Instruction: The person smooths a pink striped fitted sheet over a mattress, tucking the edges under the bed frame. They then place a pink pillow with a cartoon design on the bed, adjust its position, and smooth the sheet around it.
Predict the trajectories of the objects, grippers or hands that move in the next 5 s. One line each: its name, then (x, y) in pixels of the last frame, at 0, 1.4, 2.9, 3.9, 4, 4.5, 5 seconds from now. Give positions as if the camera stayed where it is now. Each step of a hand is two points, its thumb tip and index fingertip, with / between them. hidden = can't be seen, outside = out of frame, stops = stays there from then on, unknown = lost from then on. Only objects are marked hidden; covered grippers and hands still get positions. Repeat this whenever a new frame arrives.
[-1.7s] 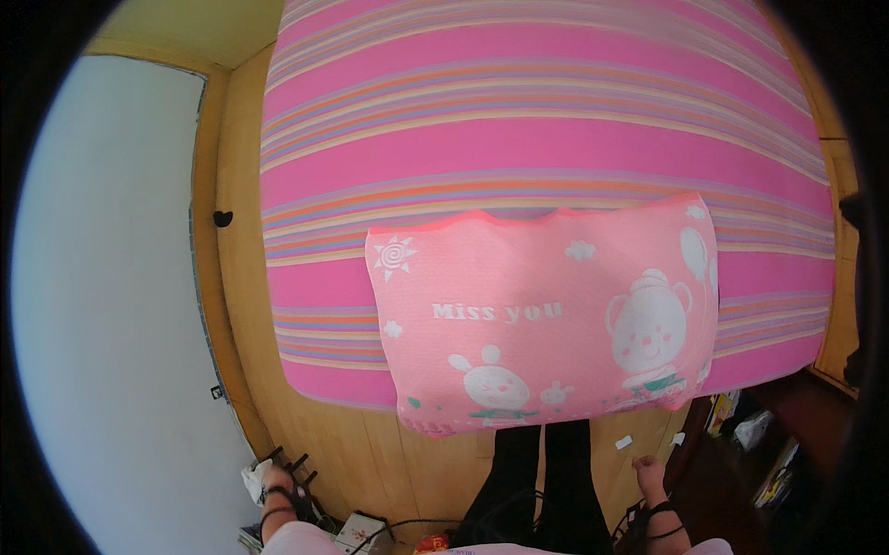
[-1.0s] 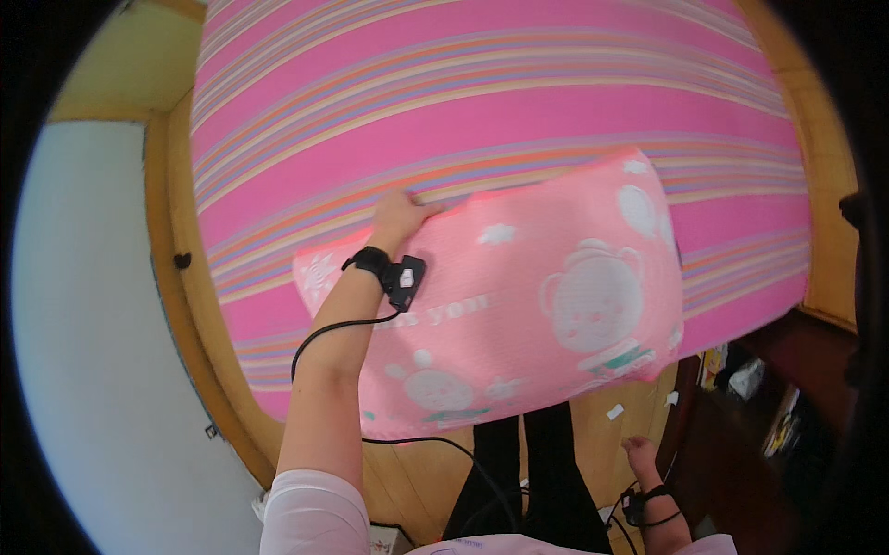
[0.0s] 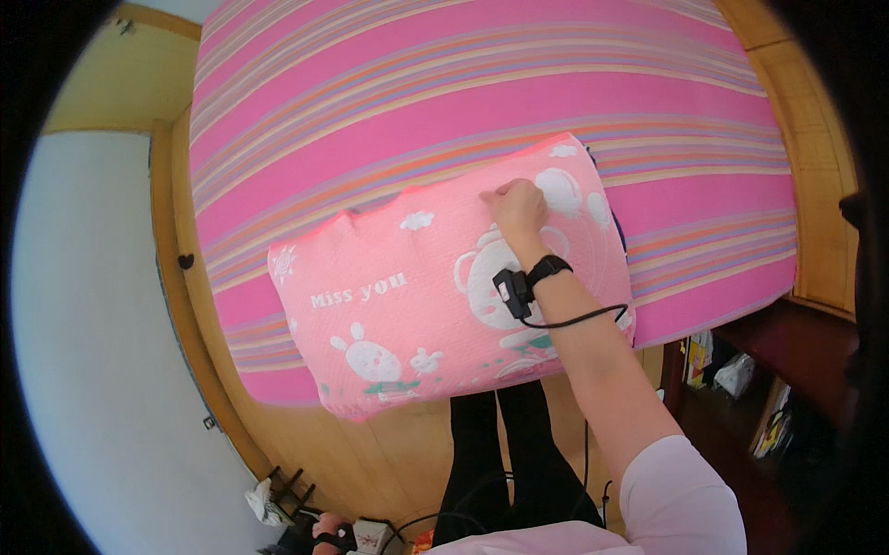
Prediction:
left hand: (348, 513)/(325, 509) (401, 379)/(384, 358) (426, 388)/(411, 383) (380, 493)/(356, 501) (386, 479)/(360, 482) (472, 371)/(459, 364) (389, 480)/(371, 474)
right hand: (488, 195)/(505, 196) (619, 270)/(634, 274) (551, 389)/(554, 381) (589, 420)/(592, 419) (603, 437)/(609, 432) (518, 387)/(524, 376) (570, 406)/(574, 400)

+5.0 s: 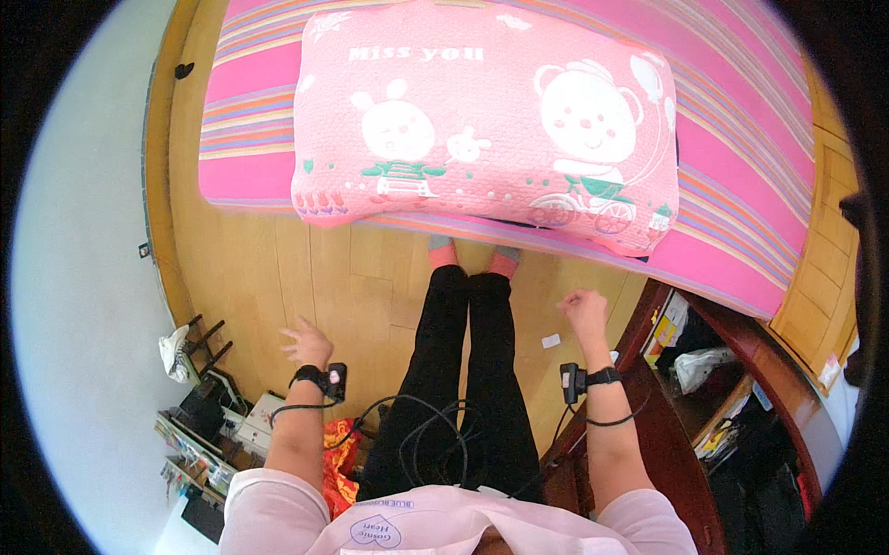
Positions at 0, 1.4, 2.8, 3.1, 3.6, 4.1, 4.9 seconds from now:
pink cartoon pillow: (481, 118) (486, 123) (485, 118) (482, 110) (488, 120) (510, 97) (510, 97)
left hand: (325, 337)/(306, 324) (410, 300)/(399, 283) (312, 247)/(303, 244) (322, 200)/(322, 207) (313, 205)/(310, 219) (410, 136)/(380, 99) unknown
right hand: (561, 304)/(566, 300) (588, 247)/(598, 251) (576, 275)/(580, 269) (534, 173)/(552, 138) (484, 135)/(498, 90) (479, 122)/(480, 78) (582, 88)/(594, 55)

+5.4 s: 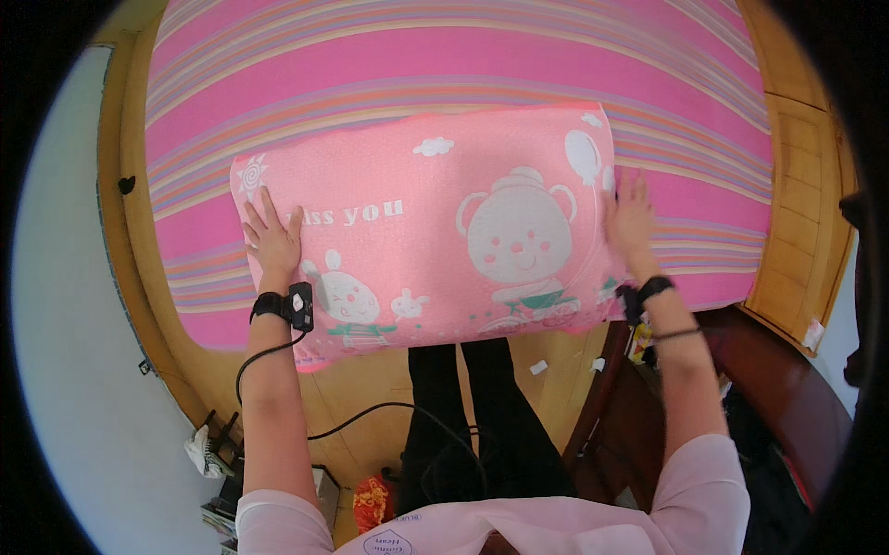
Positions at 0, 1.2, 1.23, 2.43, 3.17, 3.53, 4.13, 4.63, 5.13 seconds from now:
pink cartoon pillow: (431, 233) (431, 228) (431, 227) (599, 137) (606, 145) (640, 122) outside outside outside
left hand: (298, 215)/(261, 192) (279, 273)/(279, 279) (279, 273)/(282, 282) (450, 34)/(413, 40) (587, 166)/(576, 165) (599, 139)/(580, 134) outside outside (601, 40)/outside
right hand: (597, 194)/(621, 170) (592, 222)/(608, 214) (590, 223)/(604, 215) (698, 246)/(680, 236) (660, 261)/(653, 250) (698, 231)/(690, 231) (668, 127)/(708, 141) stops

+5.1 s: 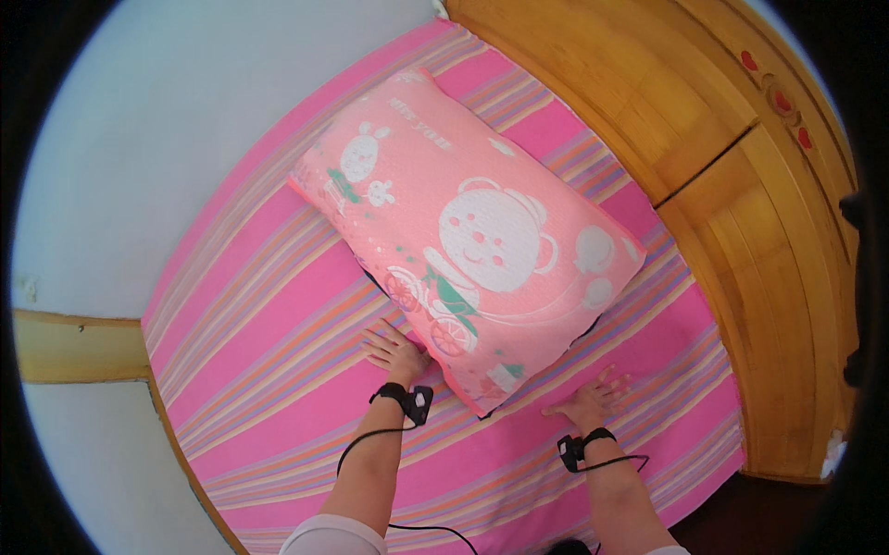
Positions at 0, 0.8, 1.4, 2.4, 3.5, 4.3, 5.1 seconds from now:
pink cartoon pillow: (444, 222) (444, 222) (444, 222) (427, 133) (453, 139) (456, 141) (465, 135)
left hand: (431, 351)/(376, 321) (421, 369)/(376, 336) (418, 376)/(379, 344) (344, 132)/(356, 143) (386, 133)/(396, 150) (423, 210)/(422, 212) (441, 112)/(409, 96)
right hand: (546, 410)/(618, 365) (637, 282)/(637, 286) (637, 280)/(626, 280) (611, 322)/(625, 304) (617, 275)/(637, 307) (618, 282)/(651, 320) (614, 292)/(638, 329)

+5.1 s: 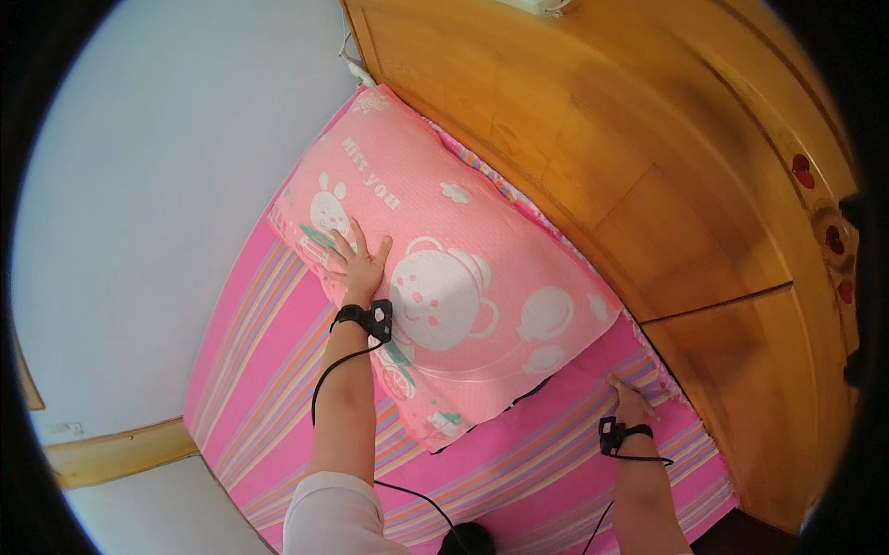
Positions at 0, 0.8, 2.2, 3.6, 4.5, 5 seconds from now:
pink cartoon pillow: (424, 257) (419, 262) (445, 246) (450, 262) (436, 285) (436, 265)
left hand: (391, 240)/(354, 222) (442, 417)/(414, 398) (479, 457)/(406, 447) stops
right hand: (605, 375)/(635, 395) (609, 367)/(621, 382) (621, 364)/(628, 369) (521, 356)/(514, 344) (466, 371)/(492, 322) (564, 304)/(572, 278)

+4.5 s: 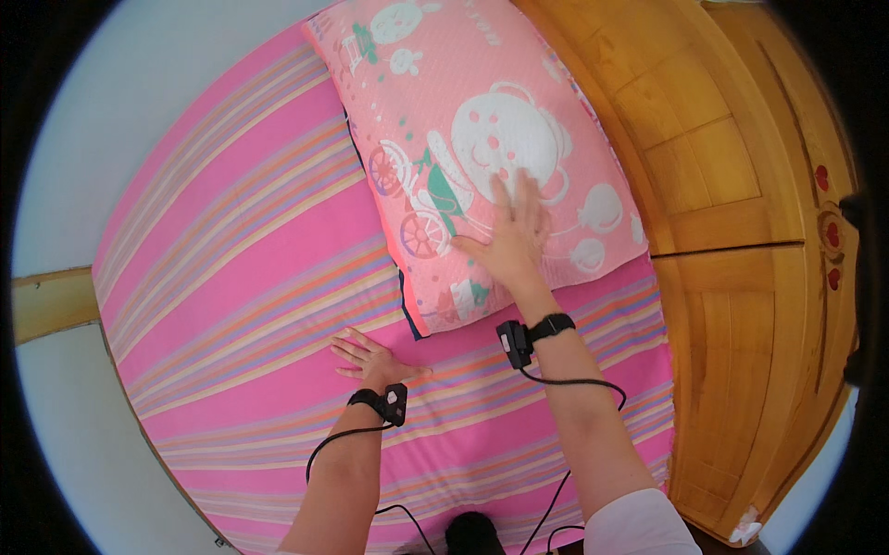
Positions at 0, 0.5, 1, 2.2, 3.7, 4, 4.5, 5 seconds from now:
pink cartoon pillow: (472, 118) (478, 99) (495, 111) (499, 136) (499, 136) (499, 136) (499, 136) hidden
left hand: (430, 368)/(343, 332) (429, 370)/(344, 332) (431, 371)/(345, 334) (433, 372)/(351, 335) (463, 551)/(484, 538) (467, 539)/(491, 533) outside outside
right hand: (467, 234)/(521, 180) (614, 178)/(615, 166) (622, 210)/(598, 191) (563, 388)/(617, 390) (535, 443)/(599, 445) (552, 431)/(597, 418) (525, 529)/(536, 510) outside/(441, 552)

